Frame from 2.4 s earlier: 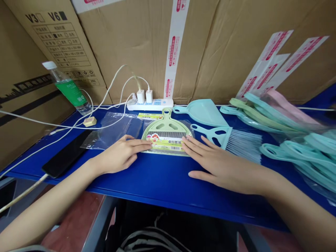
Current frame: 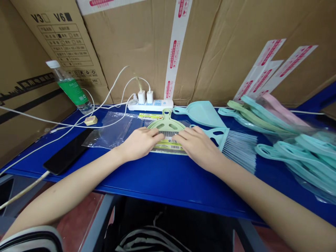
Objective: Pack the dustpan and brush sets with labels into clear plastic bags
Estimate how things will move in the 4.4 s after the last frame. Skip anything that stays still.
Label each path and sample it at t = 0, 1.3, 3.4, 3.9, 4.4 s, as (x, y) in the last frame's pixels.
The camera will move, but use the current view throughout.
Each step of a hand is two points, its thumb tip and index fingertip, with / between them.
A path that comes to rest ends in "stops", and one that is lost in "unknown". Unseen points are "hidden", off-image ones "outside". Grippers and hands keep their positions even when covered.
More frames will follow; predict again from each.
bagged green dustpan and brush set: (167, 132) (168, 132) hidden hidden outside
left hand: (156, 140)/(160, 141) (146, 141)/(145, 142) (163, 152)/(167, 153) stops
right hand: (181, 138)/(175, 143) (191, 140)/(192, 140) unknown

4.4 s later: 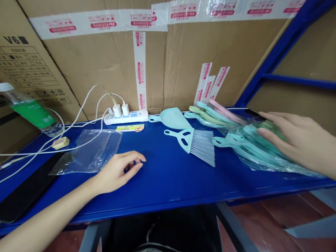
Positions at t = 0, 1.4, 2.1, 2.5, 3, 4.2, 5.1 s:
bagged green dustpan and brush set: (274, 130) (301, 140) stops
light blue dustpan: (173, 118) (173, 118) (175, 119) (163, 120) (153, 144) (155, 154) (159, 154)
light blue hand brush: (192, 141) (183, 142) (189, 144) (191, 144) (191, 140) (149, 152) (154, 153)
left hand: (140, 163)/(144, 164) (148, 152)/(151, 154) (171, 127)/(172, 130) (151, 128)/(152, 131) (138, 156)/(141, 160) (125, 137)/(120, 152) (134, 145)/(140, 150)
right hand: (251, 129)/(249, 117) (180, 155)/(178, 150) (183, 156)/(190, 158) (188, 153)/(197, 156) (188, 147)/(195, 151) (146, 161)/(152, 164) (151, 161)/(146, 141)

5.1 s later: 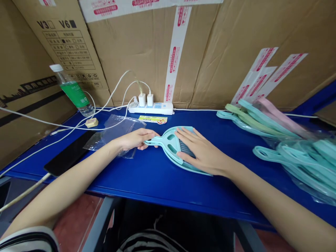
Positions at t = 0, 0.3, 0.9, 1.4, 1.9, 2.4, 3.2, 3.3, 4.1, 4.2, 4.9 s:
yellow-green paper label: (153, 120) (153, 120) (153, 120) (153, 120) (153, 120) (158, 120) (167, 117) (177, 120) (184, 131) (181, 131) (191, 147)
left hand: (157, 135)/(162, 141) (158, 136)/(162, 141) (157, 137)/(159, 144) (158, 139)/(159, 143) (158, 141)/(157, 145) (151, 129)/(153, 127) (163, 118)/(162, 120) (168, 120)/(167, 122) (179, 137)/(178, 138) (176, 136)/(176, 137) (184, 159)/(182, 158)
right hand: (175, 154)/(169, 134) (174, 156)/(169, 131) (173, 156)/(171, 134) (174, 156)/(170, 134) (178, 153)/(172, 130) (176, 154)/(171, 132) (191, 126)/(183, 120) (195, 122)/(187, 117) (196, 142)/(202, 139) (193, 156)/(191, 150) (199, 153)/(203, 158)

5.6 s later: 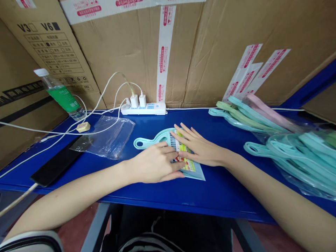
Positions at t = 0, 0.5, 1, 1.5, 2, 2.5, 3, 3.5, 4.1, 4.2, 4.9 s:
light blue dustpan: (175, 153) (175, 153) (175, 153) (175, 153) (175, 153) (175, 153) (175, 154) (177, 151) (173, 152) (170, 151) (166, 148)
light blue hand brush: (167, 139) (167, 139) (167, 139) (167, 139) (167, 139) (167, 139) (167, 150) (166, 149) (163, 149) (161, 149) (157, 145)
yellow-green paper label: (184, 152) (185, 151) (184, 151) (184, 152) (184, 152) (184, 152) (184, 152) (181, 149) (176, 150) (174, 150) (171, 148)
clear plastic bag: (104, 137) (104, 137) (106, 138) (107, 139) (119, 147) (124, 149) (129, 148) (129, 149) (127, 147) (127, 146) (129, 149)
left hand: (184, 177)/(181, 164) (179, 168)/(177, 168) (145, 132)/(147, 132) (120, 134)/(113, 137) (130, 139)/(125, 145) (139, 137)/(134, 143) (145, 139)/(138, 143) (147, 139)/(139, 143) (145, 137)/(137, 142) (145, 138)/(137, 142) (140, 138)/(136, 142)
right hand: (175, 153)/(167, 133) (182, 135)/(174, 129) (179, 147)/(170, 136) (185, 132)/(181, 124) (185, 134)/(181, 126) (184, 135)/(178, 127) (184, 132)/(180, 125) (185, 130)/(184, 120) (181, 141)/(184, 119) (179, 141)/(182, 119) (177, 139)/(184, 120)

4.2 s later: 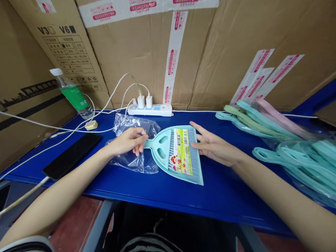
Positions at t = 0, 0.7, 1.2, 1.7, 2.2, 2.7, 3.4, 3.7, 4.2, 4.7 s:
light blue dustpan: (176, 153) (172, 149) (169, 149) (169, 149) (165, 150) (150, 148) (151, 146) (153, 144) stops
light blue hand brush: (169, 149) (165, 145) (164, 146) (164, 146) (160, 147) (145, 144) (146, 140) (149, 139) stops
yellow-green paper label: (181, 151) (177, 149) (176, 148) (176, 148) (173, 149) (160, 149) (157, 150) (158, 149) (156, 153) (156, 154)
clear plastic bag: (136, 145) (137, 148) (139, 146) (147, 149) (147, 151) (150, 152) (153, 153) (156, 153) (157, 158) (156, 157)
left hand: (153, 138)/(145, 141) (147, 137)/(144, 142) (126, 125)/(124, 130) (135, 139)/(133, 141) (133, 138)/(130, 141) (119, 131)/(118, 138) (128, 126)/(127, 121) (138, 133)/(135, 123) (143, 136)/(144, 130) (140, 128)/(148, 128)
right hand: (187, 142)/(189, 121) (185, 140)/(192, 122) (184, 140)/(190, 121) (183, 140)/(191, 124) (182, 139)/(189, 130) (183, 142)/(190, 128) (185, 141)/(176, 132) (182, 146)/(177, 145) (184, 161)/(185, 152) (180, 154)/(174, 142)

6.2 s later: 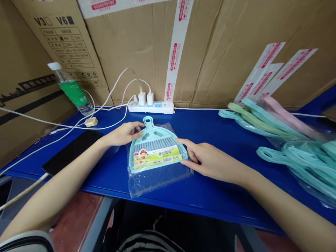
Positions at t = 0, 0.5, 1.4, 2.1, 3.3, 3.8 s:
light blue dustpan: (155, 148) (157, 146) (158, 143) (161, 143) (173, 144) (175, 143)
light blue hand brush: (153, 141) (155, 139) (156, 138) (160, 137) (173, 137) (174, 136)
yellow-green paper label: (157, 156) (158, 155) (162, 155) (167, 154) (174, 152) (174, 150)
clear plastic bag: (158, 159) (157, 157) (158, 158) (162, 156) (172, 156) (174, 155)
left hand: (143, 134)/(145, 129) (143, 132)/(146, 127) (149, 164)/(157, 157) (152, 162)/(159, 158) (152, 150)/(150, 154) (149, 152)/(150, 155)
right hand: (182, 160)/(171, 142) (178, 161)/(168, 147) (171, 157)/(167, 154) (178, 156)/(176, 159) (197, 165)/(181, 147) (196, 156)/(182, 145)

